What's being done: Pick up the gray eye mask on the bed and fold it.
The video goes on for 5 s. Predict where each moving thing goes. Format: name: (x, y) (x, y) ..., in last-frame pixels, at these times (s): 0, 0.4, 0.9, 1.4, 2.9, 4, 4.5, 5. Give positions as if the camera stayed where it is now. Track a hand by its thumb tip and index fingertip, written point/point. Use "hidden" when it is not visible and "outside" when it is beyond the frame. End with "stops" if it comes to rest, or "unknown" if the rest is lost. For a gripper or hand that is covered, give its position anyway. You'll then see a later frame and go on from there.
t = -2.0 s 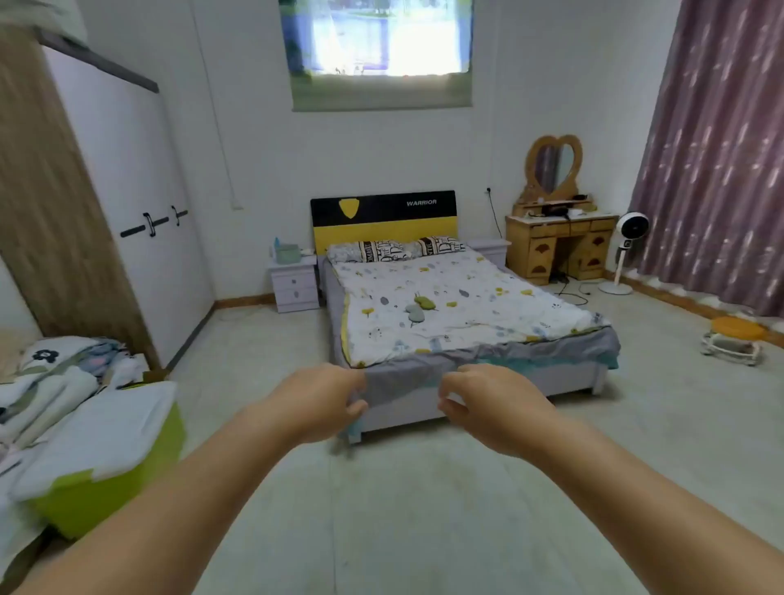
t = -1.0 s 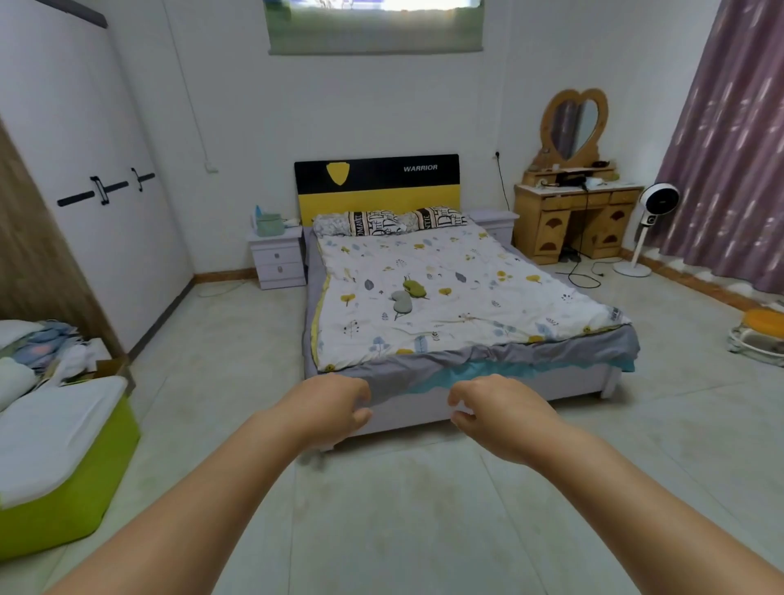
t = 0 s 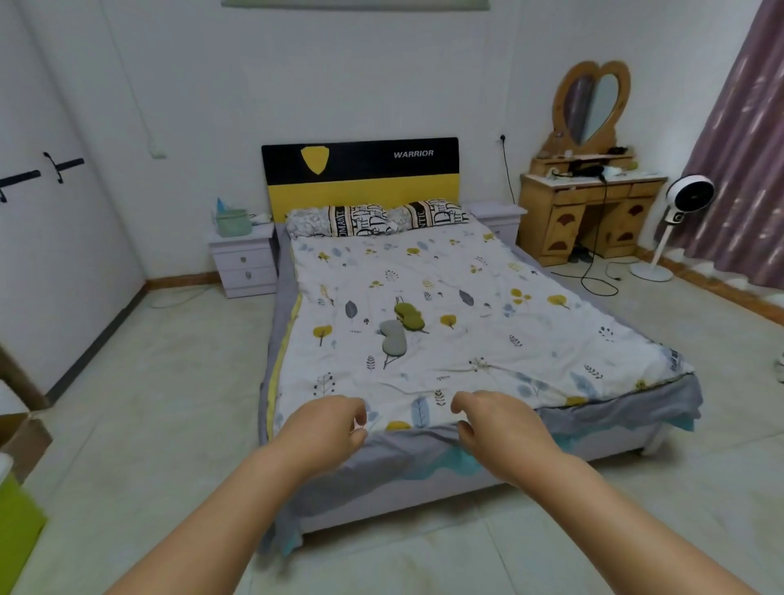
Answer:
gray eye mask with pink lining: (393, 337) (393, 337) (393, 337) (393, 337) (395, 338) (381, 349) (366, 341) (362, 350)
left hand: (364, 420)/(365, 412) (380, 359)/(380, 359) (367, 315)/(367, 319) (377, 302)/(378, 304) (394, 324)/(403, 316) (357, 348)/(358, 348) (355, 336)/(358, 345) (344, 346)/(349, 343)
right hand: (461, 410)/(451, 399) (453, 349)/(447, 347) (414, 304)/(413, 307) (417, 298)/(415, 303) (401, 349)/(408, 354) (403, 343)/(404, 341) (363, 344)/(358, 340) (370, 350)/(369, 344)

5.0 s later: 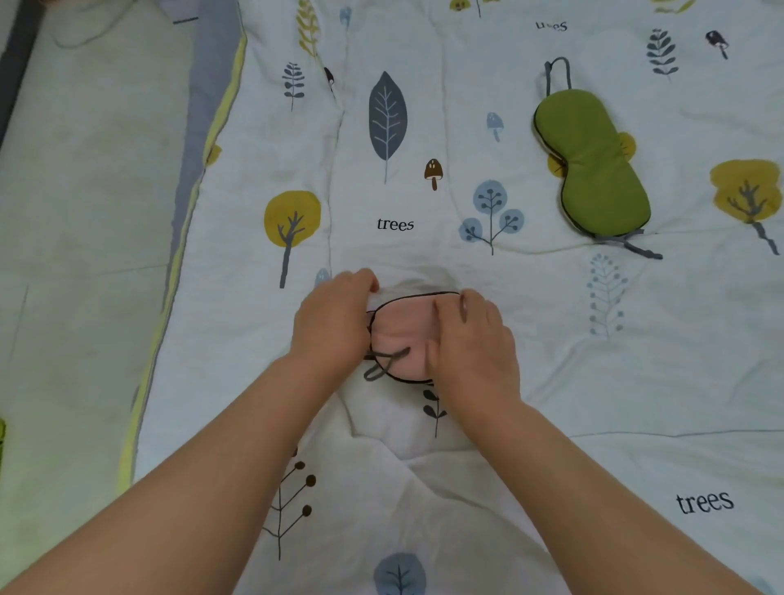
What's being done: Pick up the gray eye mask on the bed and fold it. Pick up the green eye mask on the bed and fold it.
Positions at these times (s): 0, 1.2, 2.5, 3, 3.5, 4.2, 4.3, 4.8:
gray eye mask with pink lining: (414, 336) (414, 325) (327, 256) (310, 256) stops
green eye mask with beige lining: (593, 163) (593, 163) (593, 163) (593, 163) (594, 164) (597, 188) (599, 194) (547, 263)
left hand: (353, 313)/(374, 288) (374, 306)/(373, 294) (286, 232)/(290, 230) (452, 202)/(455, 214) (549, 137)/(548, 125) (552, 115)/(541, 106) (546, 128)/(532, 137) (486, 238)/(473, 257)
right hand: (442, 333)/(441, 293) (439, 317)/(444, 315) (384, 261)/(385, 265) (577, 234)/(566, 245) (650, 208)/(656, 217) (648, 217)/(660, 217) (671, 215)/(679, 211) (617, 241)/(642, 213)

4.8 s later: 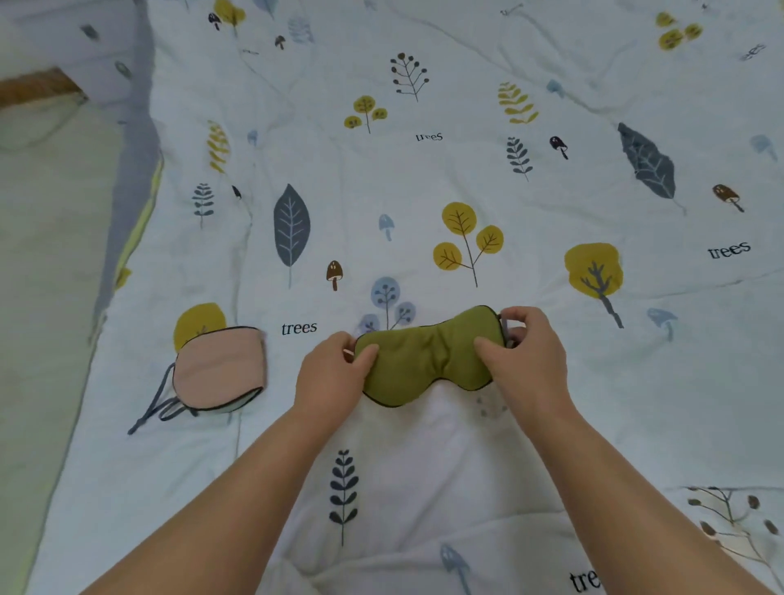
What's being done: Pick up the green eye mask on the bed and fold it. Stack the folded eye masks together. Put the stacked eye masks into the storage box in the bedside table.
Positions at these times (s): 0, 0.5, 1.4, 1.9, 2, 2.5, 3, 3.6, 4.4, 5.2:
gray eye mask with pink lining: (220, 368) (220, 368) (220, 368) (220, 368) (220, 368) (220, 368) (220, 368) (247, 408) outside hidden
green eye mask with beige lining: (431, 355) (386, 356) (388, 369) (387, 366) (385, 367) (294, 353) (218, 365) (238, 363) outside hidden
left hand: (372, 340)/(364, 357) (358, 350)/(362, 383) (384, 381)/(376, 335) (353, 359)/(343, 365) (353, 360)/(345, 361) (232, 341)/(242, 334) (157, 362)/(167, 354) (183, 365)/(203, 358) outside unknown
right hand: (477, 337)/(496, 309) (356, 405)/(349, 369) (388, 377)/(399, 331) (413, 345)/(433, 327) (404, 347)/(417, 348) (309, 328)/(325, 328) (223, 345)/(247, 343) (216, 345)/(257, 344) outside unknown

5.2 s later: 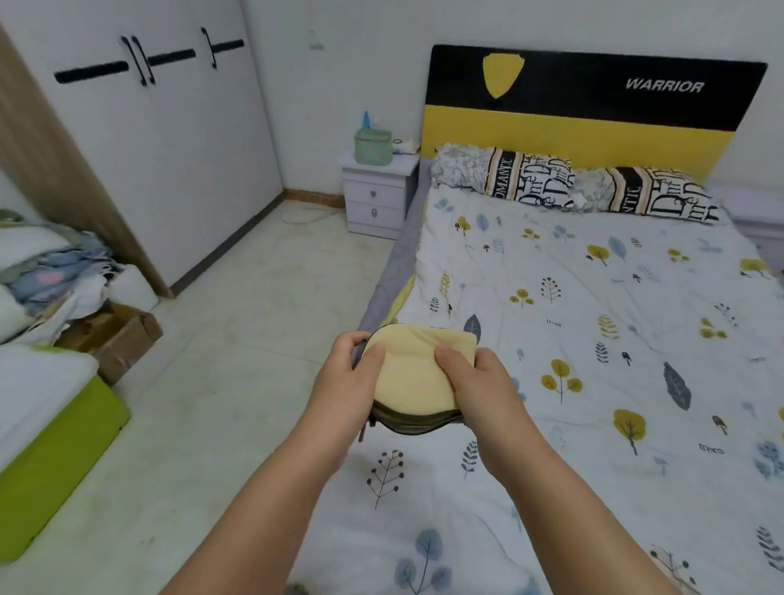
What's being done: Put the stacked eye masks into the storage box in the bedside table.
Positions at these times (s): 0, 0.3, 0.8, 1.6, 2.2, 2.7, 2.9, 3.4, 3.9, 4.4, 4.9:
gray eye mask with pink lining: (414, 428) (316, 425) (83, 402) (148, 231) (193, 158) (250, 131) (277, 120) (309, 107) (333, 96) (362, 103) (369, 118)
green eye mask with beige lining: (415, 372) (298, 367) (23, 343) (120, 178) (178, 116) (243, 98) (272, 89) (306, 80) (333, 73) (363, 82) (371, 100)
left hand: (378, 340)/(384, 335) (250, 334)/(265, 332) outside/(3, 309) (90, 158)/(106, 162) (159, 101)/(170, 105) (229, 85)/(236, 89) (259, 76)/(264, 80) (296, 72)/(298, 71) (326, 66)/(329, 69) (355, 74)/(357, 77) (364, 94)/(365, 96)
right hand: (442, 344)/(447, 355) (325, 333)/(335, 345) (42, 308)/(49, 328) (132, 159)/(140, 171) (188, 105)/(186, 110) (250, 87)/(254, 96) (277, 78)/(283, 89) (313, 74)/(315, 80) (334, 60)/(340, 76) (372, 75)/(372, 83) (379, 94)/(378, 100)

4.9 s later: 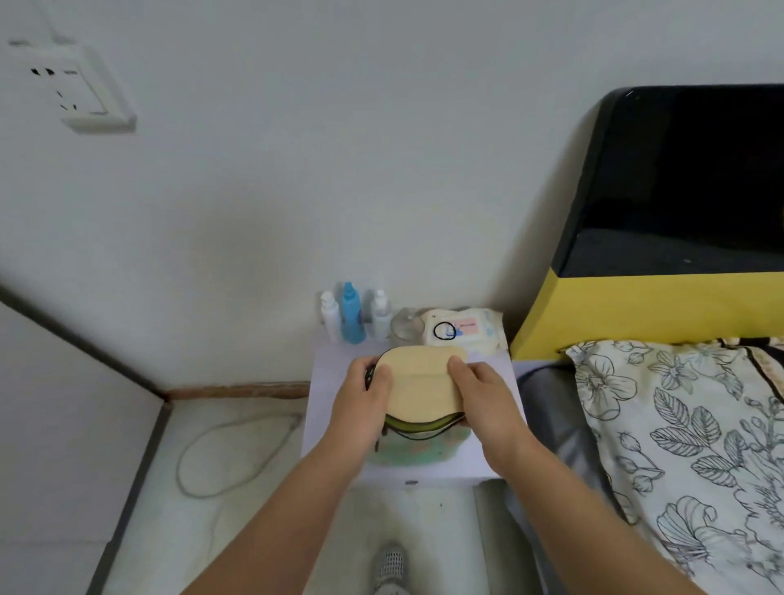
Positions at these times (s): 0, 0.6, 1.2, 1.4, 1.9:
gray eye mask with pink lining: (420, 434) (411, 413) (406, 431) (407, 431) hidden
green eye mask with beige lining: (421, 384) (411, 385) (406, 406) (406, 406) (408, 390)
left hand: (382, 362)/(386, 358) (389, 369)/(390, 371) (386, 390)/(381, 393) (386, 391)/(381, 395) (393, 387)/(388, 381)
right hand: (453, 355)/(447, 367) (434, 365)/(429, 370) (427, 388)/(429, 398) (427, 390)/(429, 402) (420, 388)/(432, 385)

